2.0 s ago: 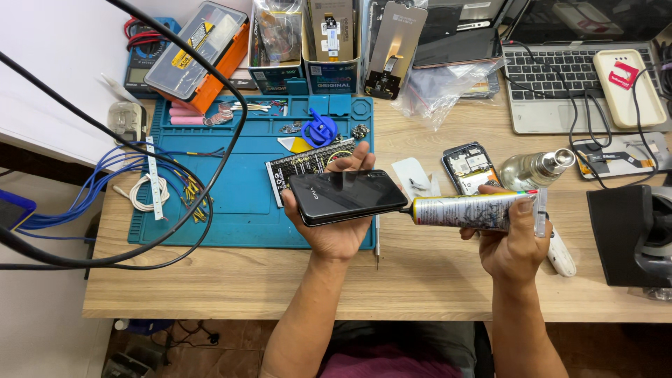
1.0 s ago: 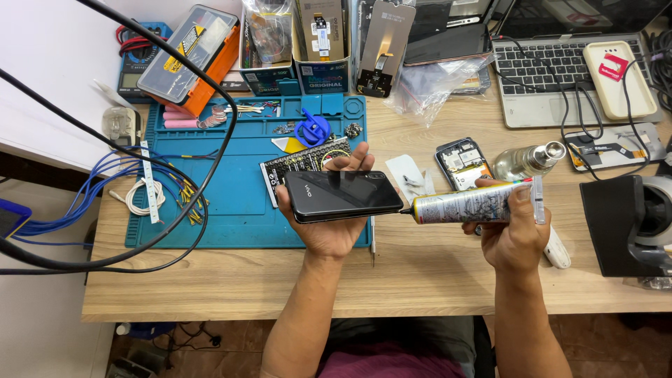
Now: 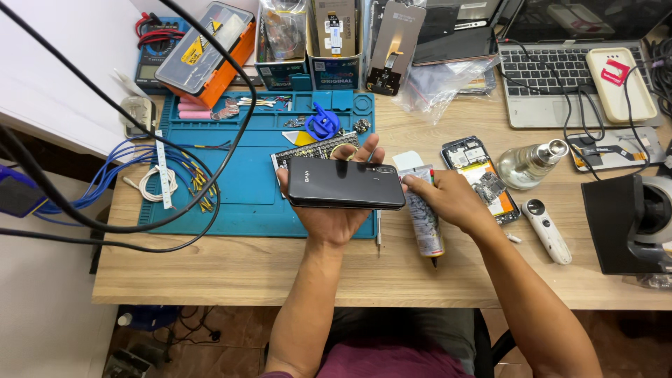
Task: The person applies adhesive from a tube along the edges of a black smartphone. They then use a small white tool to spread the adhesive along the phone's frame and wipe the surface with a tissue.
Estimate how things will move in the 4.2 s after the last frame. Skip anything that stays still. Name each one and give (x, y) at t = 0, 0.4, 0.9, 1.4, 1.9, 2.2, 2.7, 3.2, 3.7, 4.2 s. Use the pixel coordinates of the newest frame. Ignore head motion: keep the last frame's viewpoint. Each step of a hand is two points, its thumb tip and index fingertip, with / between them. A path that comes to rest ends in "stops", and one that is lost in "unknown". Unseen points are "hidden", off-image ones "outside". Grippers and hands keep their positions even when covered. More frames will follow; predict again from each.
black Vivo smartphone: (346, 184) (346, 189) (374, 204) (385, 202) (401, 180) (402, 180) (401, 183) (363, 166) (349, 167) (341, 167)
yellow T-7000 adhesive tube: (423, 215) (416, 229) (428, 239) stops
left hand: (281, 170)/(349, 148) (278, 174)/(352, 149) (322, 178)/(402, 156) (340, 172)/(415, 160) (384, 215)/(395, 149) (409, 215)/(408, 163) (407, 210)/(404, 165) (344, 167)/(367, 142) (323, 165)/(352, 142) (316, 165)/(345, 142)
right hand: (408, 178)/(425, 202) (403, 187)/(412, 197) (393, 257)/(390, 158) (404, 245)/(394, 155) (417, 229)/(424, 131) (416, 228)/(423, 133) (415, 240)/(425, 136) (561, 240)/(468, 163) (452, 187)/(458, 161) (422, 180)/(419, 172)

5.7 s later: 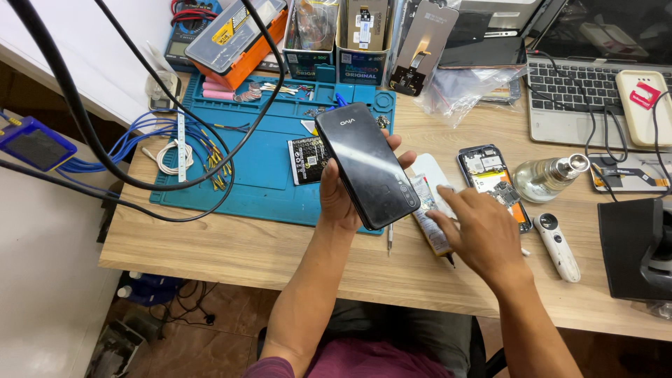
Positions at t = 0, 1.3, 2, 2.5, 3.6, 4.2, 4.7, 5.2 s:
black Vivo smartphone: (368, 165) (318, 176) (460, 174) (402, 171) (355, 171) (355, 169) (352, 167) (354, 162)
white handheld magnifier light tool: (558, 247) (558, 247) (559, 244) (512, 242) (404, 231) (392, 234) (383, 238) (388, 231)
left hand: (330, 162)/(383, 130) (276, 207)/(324, 127) (425, 179)/(486, 137) (362, 175)/(420, 130) (317, 180)/(374, 131) (316, 177)/(369, 128) (313, 175)/(367, 129) (320, 172)/(362, 122)
right hand: (431, 213)/(439, 191) (403, 234)/(397, 227) (564, 255)/(581, 251) (513, 253)/(526, 244) (419, 219)/(399, 220) (407, 224)/(389, 224) (399, 227)/(380, 226) (382, 244)/(386, 223)

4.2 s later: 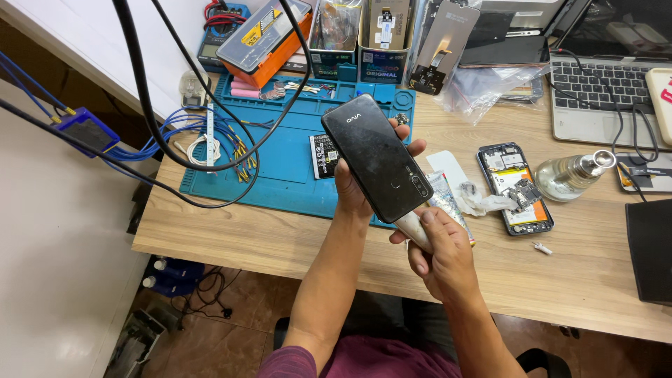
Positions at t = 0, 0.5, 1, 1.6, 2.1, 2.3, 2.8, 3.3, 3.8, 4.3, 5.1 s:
white handheld magnifier light tool: (411, 226) (402, 229) (408, 222) (420, 218) (426, 216) (427, 215) (422, 224) (420, 226) (416, 228) (403, 232) (406, 228)
right hand: (427, 213)/(408, 214) (418, 217)/(399, 216) (401, 232)/(405, 213) (408, 225)/(413, 207) (414, 223)/(420, 204) (414, 221)/(421, 204) (408, 230)/(417, 210) (404, 233)/(416, 211) (400, 236)/(411, 214) (392, 242)/(400, 221) (392, 233)/(402, 214)

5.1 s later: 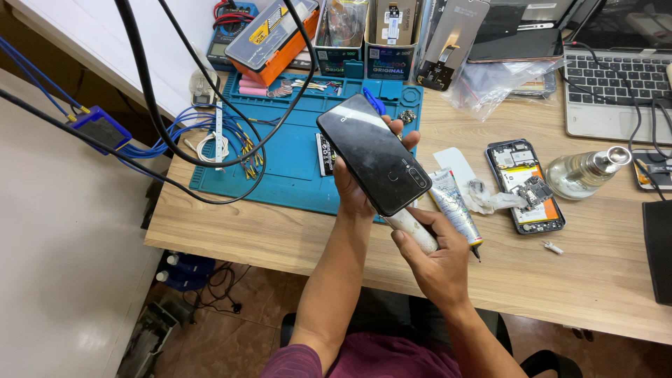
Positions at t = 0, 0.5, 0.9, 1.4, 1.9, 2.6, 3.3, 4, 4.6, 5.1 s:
black Vivo smartphone: (374, 154) (373, 155) (374, 156) (373, 157) (372, 158) (374, 158) (378, 158) (374, 155) (388, 154) (382, 154)
yellow T-7000 adhesive tube: (454, 209) (454, 209) (454, 209) (454, 209) (454, 209) (454, 209) (454, 209) (454, 209) (454, 209) (464, 174)
white handheld magnifier light tool: (410, 227) (409, 226) (410, 226) (424, 221) (429, 218) (433, 221) (453, 217) (635, 240) (627, 227) (627, 227)
left hand: (339, 164)/(387, 117) (336, 162)/(386, 116) (337, 165)/(388, 118) (336, 164)/(387, 118) (335, 164)/(388, 120) (338, 165)/(388, 120) (342, 161)/(393, 119) (339, 160)/(386, 119) (359, 160)/(395, 121) (353, 161)/(393, 122)
right hand: (397, 231)/(407, 212) (396, 233)/(406, 212) (397, 232)/(408, 211) (410, 226)/(422, 207) (415, 221)/(425, 201) (419, 224)/(435, 194) (450, 216)/(440, 206) (614, 241)/(649, 236) (434, 228)/(458, 183) (447, 215)/(459, 175)

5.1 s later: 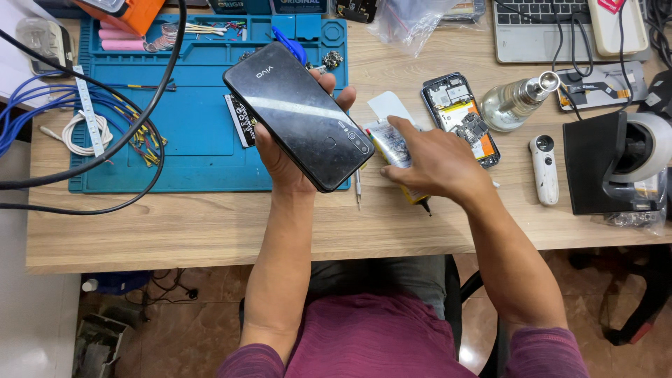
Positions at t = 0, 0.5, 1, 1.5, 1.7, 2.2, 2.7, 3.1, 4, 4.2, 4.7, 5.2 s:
black Vivo smartphone: (298, 116) (306, 110) (352, 123) (398, 154) (402, 161) (406, 162) (406, 161) (394, 143) (338, 118) stops
yellow T-7000 adhesive tube: (397, 158) (506, 137) (492, 177) (517, 165) (509, 163) (496, 173) (534, 179) (563, 185) (472, 191) stops
left hand: (259, 131)/(304, 70) (263, 118)/(305, 60) (312, 122)/(368, 82) (375, 142)/(415, 124) (387, 148)/(414, 135) (398, 150)/(408, 142) (398, 147)/(407, 144) (367, 130)/(402, 118) (299, 116)/(341, 78) stops
right hand: (385, 171)/(392, 123) (508, 142)/(510, 103) (496, 189)/(481, 137) (501, 161)/(527, 148) (487, 161)/(517, 147) (469, 176)/(502, 151) (511, 181)/(539, 161) (605, 187)/(567, 163) (543, 195)/(496, 160) (539, 193)/(494, 159) (536, 191)/(493, 159) (534, 190)/(494, 159)

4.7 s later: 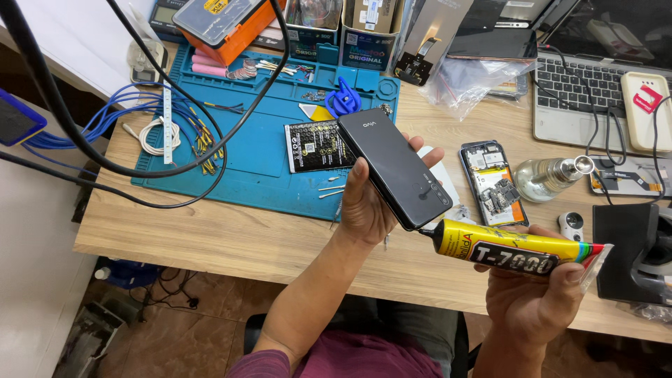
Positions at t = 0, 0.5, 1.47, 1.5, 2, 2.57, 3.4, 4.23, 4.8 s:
yellow T-7000 adhesive tube: (514, 253) (513, 252) (515, 252) (515, 252) (519, 251) (550, 261) (525, 250) (529, 250) (532, 250)
left hand: (362, 161)/(400, 132) (361, 161)/(400, 131) (361, 163)/(404, 137) (361, 163)/(404, 137) (361, 162)/(406, 138) (350, 166)/(405, 139) (350, 169)/(409, 143) stops
right hand: (574, 266)/(532, 229) (571, 264)/(532, 228) (573, 264)/(537, 228) (573, 264)/(537, 228) (576, 263)/(539, 228) (617, 273)/(568, 234) (584, 261)/(543, 226) (581, 258)/(549, 226) (587, 257)/(552, 228)

